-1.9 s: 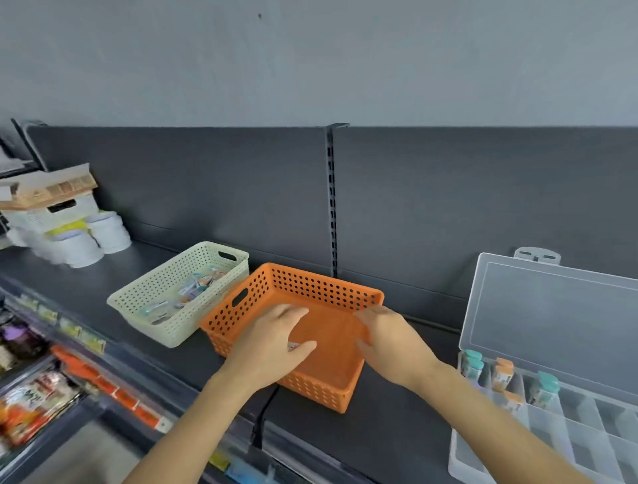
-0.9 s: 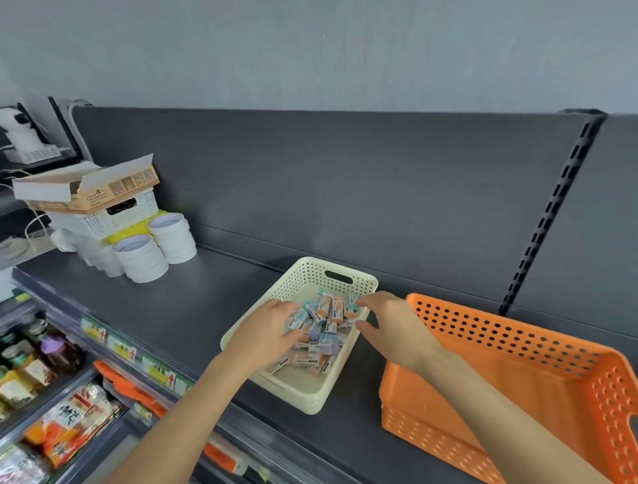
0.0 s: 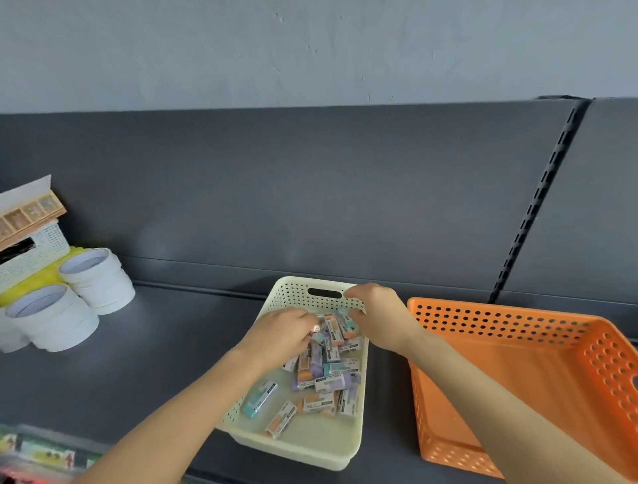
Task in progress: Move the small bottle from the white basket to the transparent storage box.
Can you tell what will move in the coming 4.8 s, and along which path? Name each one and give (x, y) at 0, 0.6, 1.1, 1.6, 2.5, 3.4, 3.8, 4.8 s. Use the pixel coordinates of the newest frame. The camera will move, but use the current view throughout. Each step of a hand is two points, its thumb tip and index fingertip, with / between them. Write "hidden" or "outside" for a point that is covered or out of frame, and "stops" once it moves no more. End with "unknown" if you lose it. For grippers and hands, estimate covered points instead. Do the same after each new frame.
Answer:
small teal-capped bottle: hidden (280, 325) (278, 329) (284, 327) (457, 356) outside outside outside
small teal-capped bottle: hidden hidden hidden (316, 304) (541, 373) outside outside outside
left hand: (306, 329)/(313, 322) (281, 325)/(275, 323) (278, 330)/(273, 327) (283, 329)/(280, 325) (458, 355)/(454, 358) outside outside outside
right hand: (352, 305)/(345, 291) (325, 323)/(333, 318) (319, 334)/(321, 322) (314, 308)/(315, 300) (534, 381)/(531, 367) outside outside outside

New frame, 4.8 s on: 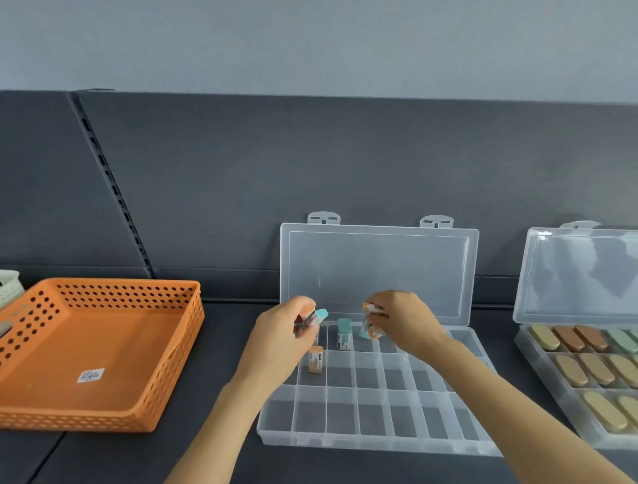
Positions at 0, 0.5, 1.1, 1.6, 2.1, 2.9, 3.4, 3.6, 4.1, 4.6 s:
small teal-capped bottle: (312, 319) (316, 317) (307, 314) (280, 327) (277, 327) (289, 322) (295, 325) (301, 323) (352, 319) (368, 334)
small orange-capped bottle: hidden hidden hidden hidden hidden hidden (284, 319) (290, 317) (310, 314) (330, 311)
small orange-capped bottle: (375, 309) (369, 316) (368, 313) (329, 350) (316, 358) stops
small orange-capped bottle: (376, 332) (372, 337) (349, 333) (319, 363) (319, 374) (342, 354) (339, 359) stops
left hand: (317, 323)/(314, 303) (319, 321)/(317, 301) (310, 319)/(307, 298) (283, 334)/(282, 315) (280, 336)/(280, 315) (292, 331)/(292, 309) (298, 332)/(297, 310) (302, 330)/(302, 309) (351, 327)/(349, 316) (337, 316)/(342, 302)
right hand: (374, 311)/(375, 316) (369, 320)/(373, 324) (353, 324)/(351, 324) (325, 347)/(308, 340) (313, 367)/(297, 355) (347, 341)/(340, 339) (341, 346)/(336, 331) (339, 349)/(336, 329) (356, 324)/(358, 318) (375, 332)/(376, 328)

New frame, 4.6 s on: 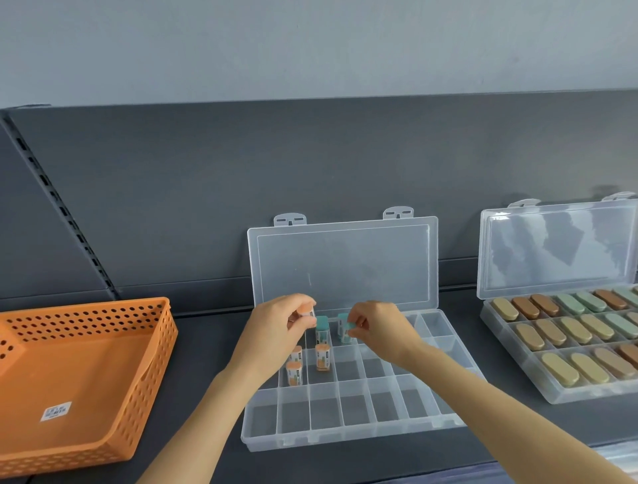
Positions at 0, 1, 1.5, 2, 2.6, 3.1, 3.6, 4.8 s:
small orange-capped bottle: (304, 310) (371, 313) (364, 322) (362, 323) (359, 323) (359, 323) (359, 323) hidden
left hand: (311, 314)/(315, 299) (372, 309)/(371, 311) (362, 314)/(359, 314) (368, 321)/(358, 315) (331, 328)/(315, 279) (201, 379)/(184, 322) outside outside
right hand: (351, 324)/(352, 321) (398, 326)/(394, 297) (399, 329)/(394, 301) (397, 326)/(391, 301) (347, 327)/(343, 289) (230, 363)/(226, 318) outside outside

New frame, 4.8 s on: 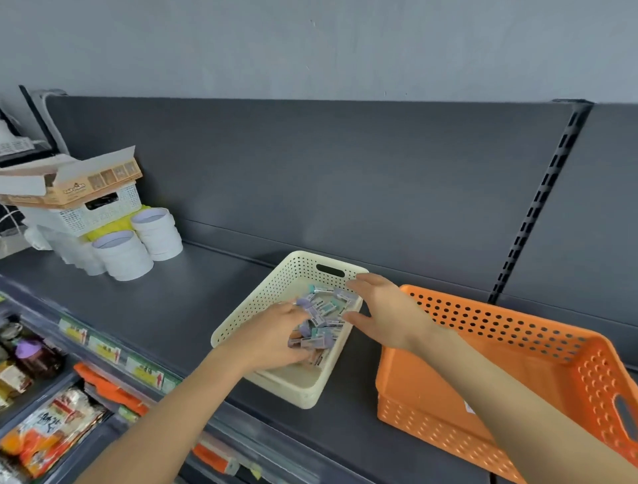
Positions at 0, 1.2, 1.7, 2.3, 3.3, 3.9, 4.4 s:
small purple-capped bottle: hidden hidden hidden hidden (388, 302) outside outside
small purple-capped bottle: hidden hidden hidden hidden (355, 305) outside outside
small teal-capped bottle: hidden hidden (287, 278) (275, 273) (350, 283) (616, 382) outside
small orange-capped bottle: hidden hidden (274, 292) (264, 290) (333, 300) (584, 404) outside
small purple-capped bottle: hidden hidden (277, 283) (265, 281) (335, 290) (586, 385) outside
left hand: (316, 350)/(317, 307) (307, 340)/(309, 334) (280, 291)/(283, 273) (270, 287)/(272, 262) (340, 299)/(345, 278) (610, 411)/(609, 366) outside
right hand: (342, 311)/(345, 279) (332, 299)/(340, 274) (303, 310)/(310, 305) (303, 320)/(306, 314) (381, 304)/(377, 295) outside outside

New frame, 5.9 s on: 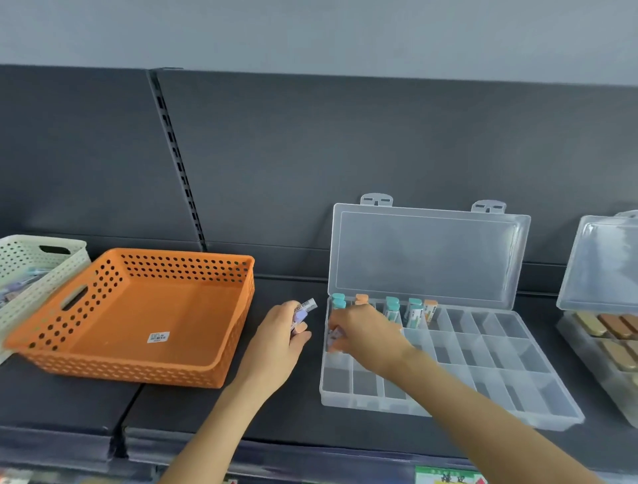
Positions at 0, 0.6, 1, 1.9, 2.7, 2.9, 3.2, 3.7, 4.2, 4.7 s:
small purple-capped bottle: hidden (340, 346) (339, 371) stops
small teal-capped bottle: (308, 305) (316, 307) (309, 322) (335, 300) (442, 298) (458, 307) (462, 319) (457, 316) stops
small orange-capped bottle: (300, 327) (306, 327) (300, 345) hidden (378, 306) (394, 308) (407, 313) (418, 323) (448, 324) (498, 308)
small purple-capped bottle: (298, 316) (303, 316) (296, 334) (317, 314) (364, 299) (378, 301) (391, 309) (400, 309) (431, 311) (444, 305)
left hand: (308, 328)/(302, 309) (314, 327)/(311, 303) (310, 344)/(306, 320) (336, 325)/(339, 305) (381, 304)/(381, 297) (395, 305)/(391, 302) (407, 313)/(405, 306) (414, 314)/(418, 305) (449, 322)/(440, 315) (457, 310)/(456, 305)
right hand: (330, 336)/(329, 325) (350, 335)/(347, 337) (336, 360)/(334, 349) (347, 300)/(341, 287) (453, 292)/(448, 284) (469, 297)/(466, 293) (467, 310)/(463, 309) (459, 304)/(454, 293) (455, 320)/(449, 319) (506, 295)/(498, 295)

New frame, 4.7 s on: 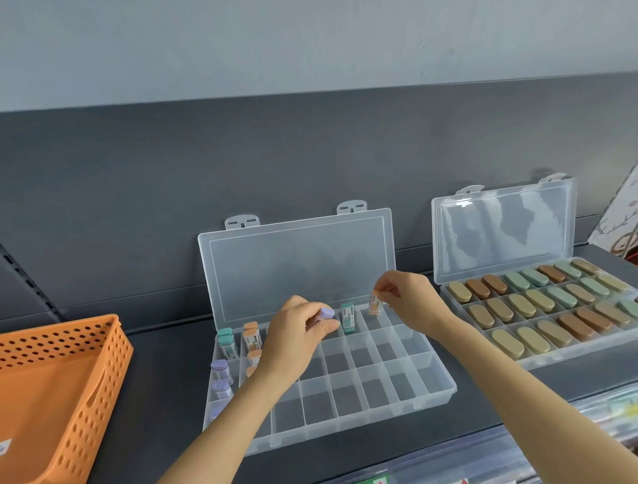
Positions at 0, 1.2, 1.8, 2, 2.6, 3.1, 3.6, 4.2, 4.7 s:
small purple-capped bottle: (324, 314) (388, 285) (389, 313) (389, 308) (390, 309) (390, 309) (390, 309) hidden hidden
left hand: (333, 317)/(333, 312) (395, 288)/(388, 289) (398, 302)/(395, 295) (398, 303)/(394, 294) (359, 322)/(354, 275) (245, 342)/(229, 291) outside outside outside
right hand: (382, 288)/(377, 288) (414, 285)/(405, 279) (419, 299)/(410, 292) (417, 299)/(409, 292) (383, 305)/(380, 274) (274, 331)/(266, 292) (42, 430)/(51, 362) outside outside

